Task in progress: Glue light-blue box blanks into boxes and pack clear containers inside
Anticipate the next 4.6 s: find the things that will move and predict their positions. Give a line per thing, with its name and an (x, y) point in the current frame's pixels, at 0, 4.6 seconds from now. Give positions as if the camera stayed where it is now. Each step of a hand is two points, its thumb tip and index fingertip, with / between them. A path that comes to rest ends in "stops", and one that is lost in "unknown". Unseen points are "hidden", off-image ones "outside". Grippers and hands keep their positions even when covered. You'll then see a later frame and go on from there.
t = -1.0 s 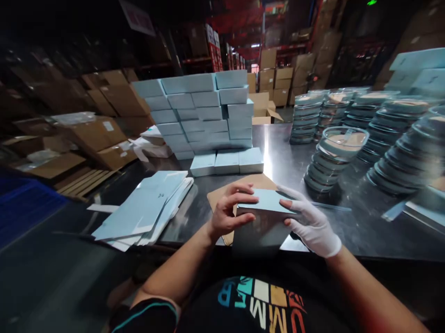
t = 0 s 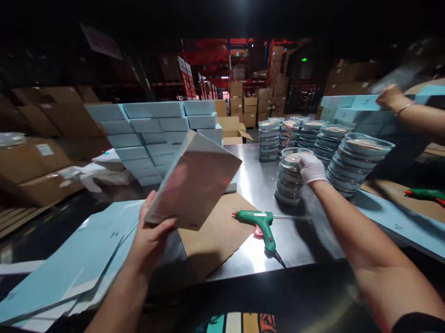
light-blue cardboard box: (195, 183) (229, 254)
left hand: (178, 214)/(155, 192) (217, 240)/(208, 228)
right hand: (299, 163)/(298, 162) (236, 239)/(242, 217)

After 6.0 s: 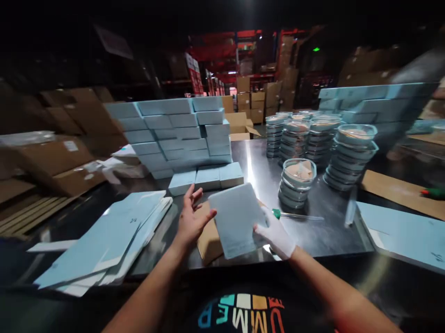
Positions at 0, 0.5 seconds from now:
light-blue cardboard box: (238, 220) (226, 193)
left hand: (222, 213)/(205, 190) (210, 195)/(208, 199)

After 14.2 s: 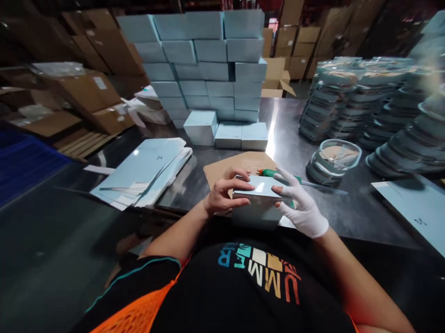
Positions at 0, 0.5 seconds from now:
left hand: (250, 204)/(253, 189) (252, 207)/(261, 195)
right hand: (275, 203)/(272, 190) (275, 203)/(264, 194)

